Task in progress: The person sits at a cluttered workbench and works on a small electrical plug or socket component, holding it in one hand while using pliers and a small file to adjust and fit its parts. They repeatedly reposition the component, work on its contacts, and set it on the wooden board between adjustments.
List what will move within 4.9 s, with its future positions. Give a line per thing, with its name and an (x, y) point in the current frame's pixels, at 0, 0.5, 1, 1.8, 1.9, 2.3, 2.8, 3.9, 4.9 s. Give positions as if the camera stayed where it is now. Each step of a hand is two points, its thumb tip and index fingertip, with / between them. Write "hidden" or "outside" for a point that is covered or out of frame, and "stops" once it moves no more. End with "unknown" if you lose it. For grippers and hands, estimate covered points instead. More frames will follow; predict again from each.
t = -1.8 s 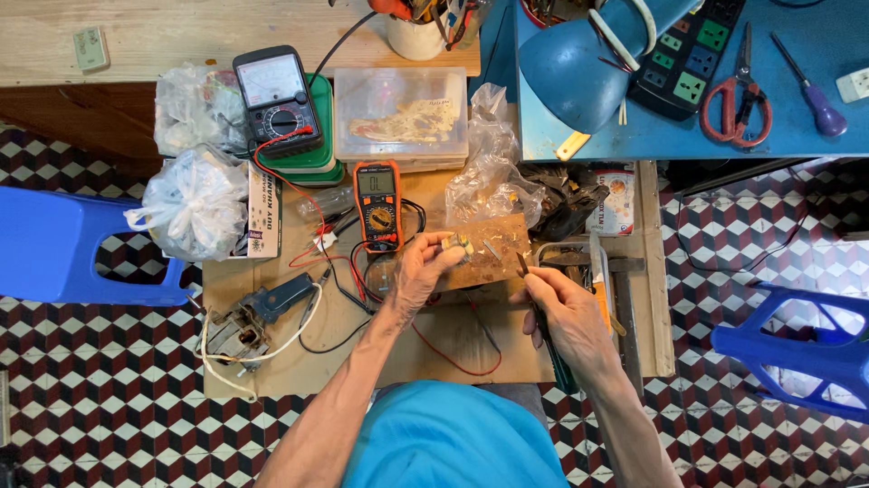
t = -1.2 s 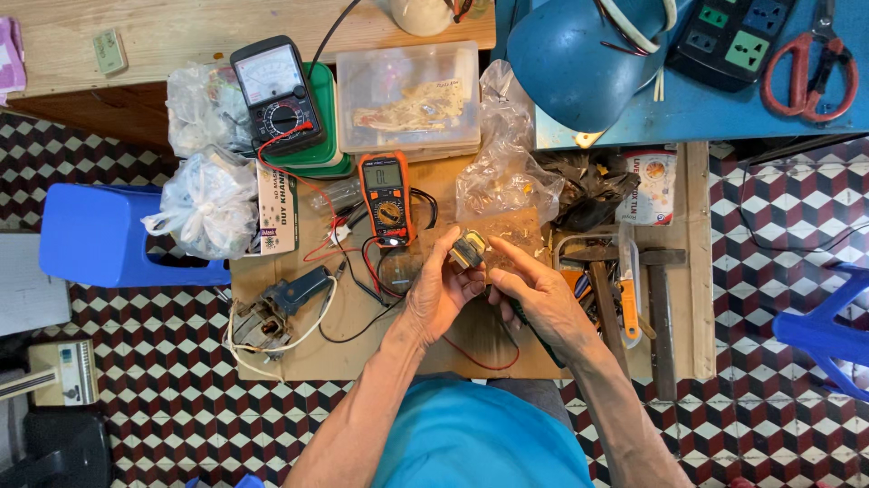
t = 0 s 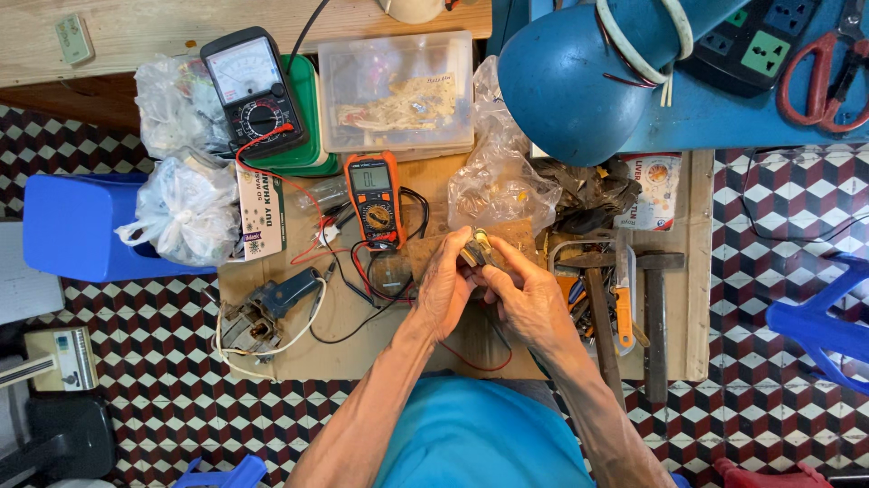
small yellow-taped transformer: (477, 249) (478, 249) (480, 247) (473, 256) (472, 259) (476, 258) (474, 257) (479, 259) (461, 259)
green-handled utility cutter: (516, 319) (514, 322) (515, 328) (498, 306) (497, 305) (499, 302) (492, 307) (555, 346) (555, 346)
orange-handled knife: (622, 290) (622, 290) (622, 290) (622, 290) (622, 290) (622, 290) (622, 290) (634, 276) (546, 305)
left hand: (459, 230)/(475, 240) (459, 234)/(473, 239) (463, 240)/(477, 232) (460, 271)/(462, 246) (459, 273)/(461, 249) (461, 271)/(463, 248) (461, 271)/(460, 247) (472, 283)/(492, 235) (466, 279)/(467, 243)
right hand: (487, 269)/(492, 235) (485, 268)/(492, 241) (490, 271)/(494, 250) (482, 292)/(502, 252) (482, 292)/(509, 264) (484, 297)/(495, 288) (477, 293)/(481, 300) (621, 283)/(642, 270) (537, 309)/(532, 286)

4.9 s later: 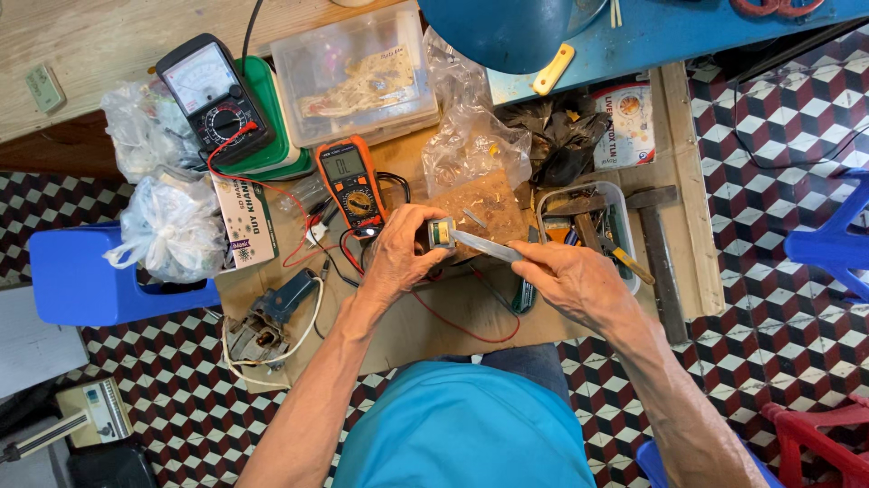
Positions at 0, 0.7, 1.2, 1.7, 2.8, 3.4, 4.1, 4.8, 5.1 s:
small yellow-taped transformer: (440, 233) (437, 239) (421, 232) (411, 228) (423, 233) (428, 234) (434, 233) (445, 244) (449, 250)
orange-handled knife: (521, 258) (522, 253) (501, 269) (474, 271) (460, 269) (454, 272) (452, 276) (469, 240) (462, 241)
left hand: (448, 253)/(442, 216) (444, 260)/(442, 222) (427, 246)/(420, 212) (387, 214)/(408, 219) (401, 220)/(418, 227) (409, 222)/(421, 224) (409, 230)/(428, 223) (425, 219)/(447, 234) (433, 222)/(452, 237)
right hand: (520, 268)/(514, 248) (521, 267)/(513, 245) (502, 283)/(492, 272) (483, 285)/(486, 249) (497, 297)/(476, 260) (499, 305)/(471, 263) (487, 313)/(468, 268) (471, 236)/(475, 241) (469, 237)/(471, 244)

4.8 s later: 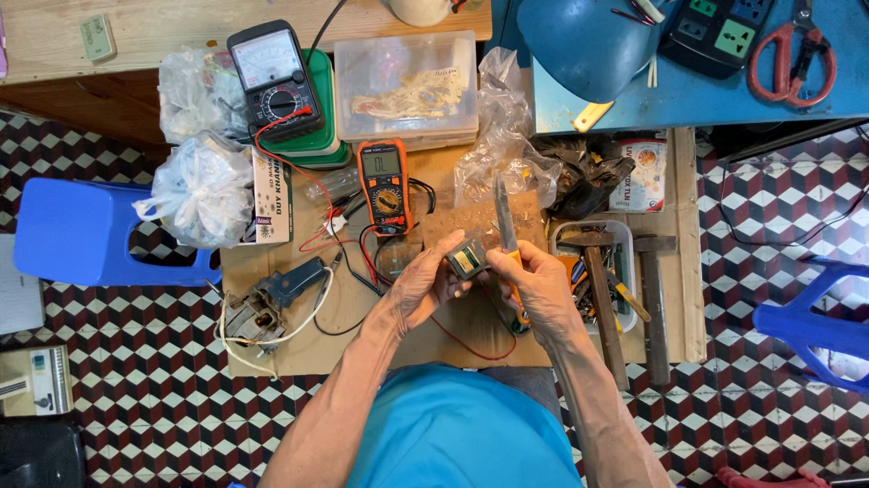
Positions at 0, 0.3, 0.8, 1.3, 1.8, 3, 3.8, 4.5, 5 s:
small yellow-taped transformer: (467, 259) (469, 265) (439, 270) (452, 253) (458, 248) (457, 252) (461, 251) (464, 246) (467, 244)
orange-handled knife: (512, 253) (510, 252) (596, 219) (551, 229) (527, 282) (496, 292) (484, 292) (489, 293) (495, 292)
left hand: (454, 232)/(470, 250) (460, 237)/(474, 254) (429, 244)/(455, 257) (430, 238)/(461, 238) (432, 233)/(469, 228) (431, 237)/(471, 233) (457, 252)/(464, 227) (468, 264)/(459, 229) (471, 264)/(462, 229)
right hand: (494, 255)/(494, 261) (492, 255)/(491, 263) (569, 220)/(568, 230) (533, 227)/(535, 229) (531, 285)/(520, 266) (501, 281)/(494, 249) (485, 271)/(474, 242) (491, 275)/(478, 248) (498, 274)/(483, 249)

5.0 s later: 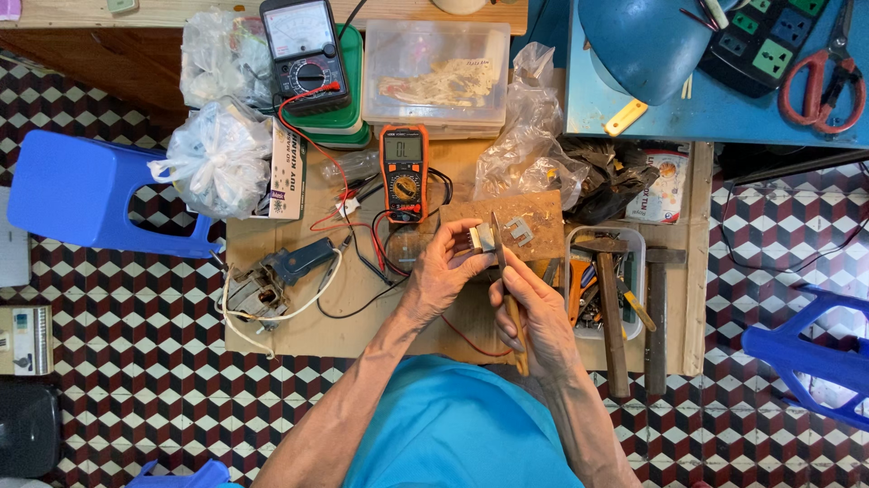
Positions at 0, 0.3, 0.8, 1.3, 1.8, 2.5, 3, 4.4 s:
small yellow-taped transformer: (483, 241) (483, 240) (483, 242) (478, 240) (473, 247) (477, 244) (474, 246) (467, 253)
orange-handled knife: (508, 291) (508, 290) (507, 290) (502, 287) (501, 301) (506, 278) (504, 278) (488, 262)
right hand: (514, 274)/(499, 248) (516, 272)/(501, 246) (509, 274)/(498, 249) (503, 266)/(495, 245) (502, 286)/(493, 264) (500, 247)/(489, 230) (501, 247)/(488, 230) (484, 247)/(481, 234)

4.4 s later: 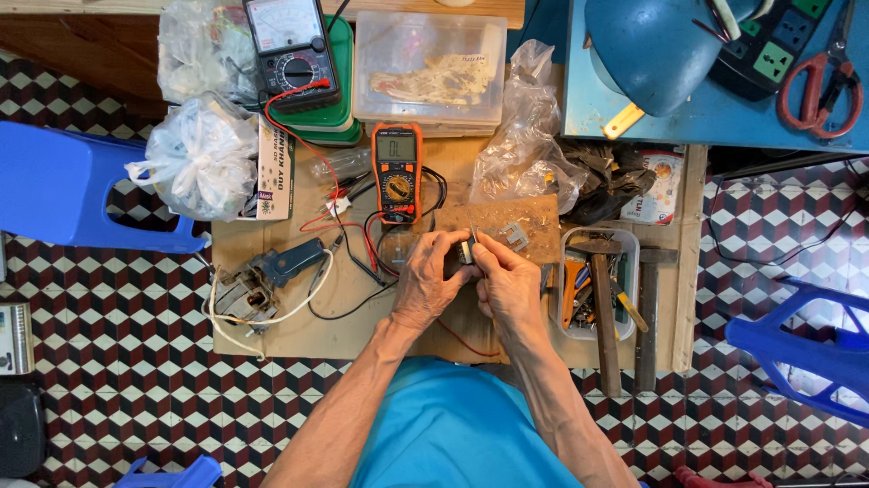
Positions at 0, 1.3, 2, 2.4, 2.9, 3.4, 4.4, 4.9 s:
green-handled utility cutter: (554, 296) (554, 296) (554, 296) (554, 296) (539, 301) (525, 293) (513, 319) (515, 319)
orange-handled knife: (483, 264) (516, 279) (614, 286) (621, 278) stops
left hand: (473, 271)/(463, 233) (464, 263)/(457, 229) (461, 266)/(460, 232) (461, 268)/(459, 231) (456, 274)/(443, 237) stops
right hand: (479, 248)/(476, 233) (511, 238)/(496, 232) (601, 285)/(609, 268) (555, 293)/(556, 286) (500, 311)/(518, 298) (476, 293)/(477, 265) (476, 291)/(466, 265) (478, 290)/(468, 264)

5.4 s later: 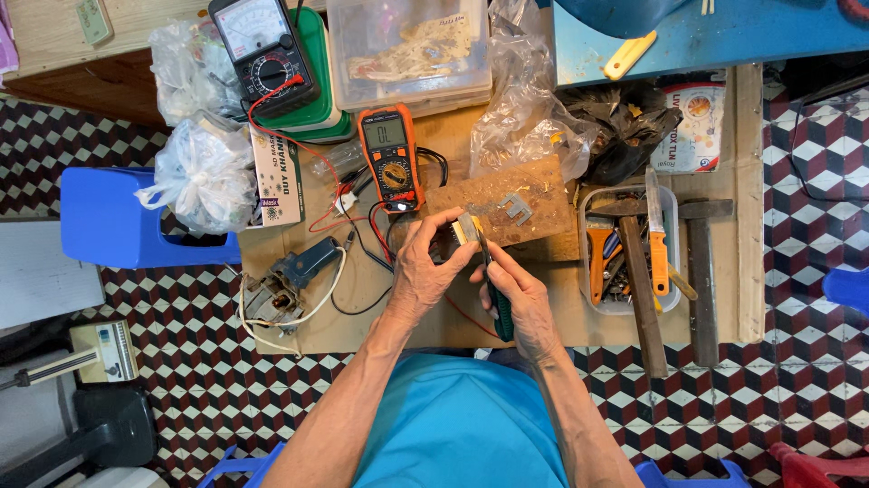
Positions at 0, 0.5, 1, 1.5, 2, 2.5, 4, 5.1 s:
small yellow-taped transformer: (466, 230) (467, 232) (470, 230) (473, 222) (478, 219) (484, 230) (486, 228) (486, 221)
green-handled utility cutter: (500, 298) (501, 296) (506, 302) (546, 284) (520, 309) (513, 293) (517, 288) (521, 291)
left hand: (473, 249)/(456, 213) (474, 251)/(457, 216) (477, 248)/(459, 213) (481, 244)/(464, 206) (474, 232)/(476, 201) (484, 251)/(477, 213) (461, 222)/(483, 221) (455, 209)/(485, 228)
right hand: (493, 269)/(483, 242) (491, 268)/(482, 242) (508, 260)/(492, 237) (552, 241)/(544, 218) (508, 262)/(504, 231) (500, 274)/(503, 238) (497, 263)/(496, 219) (511, 249)/(503, 225)

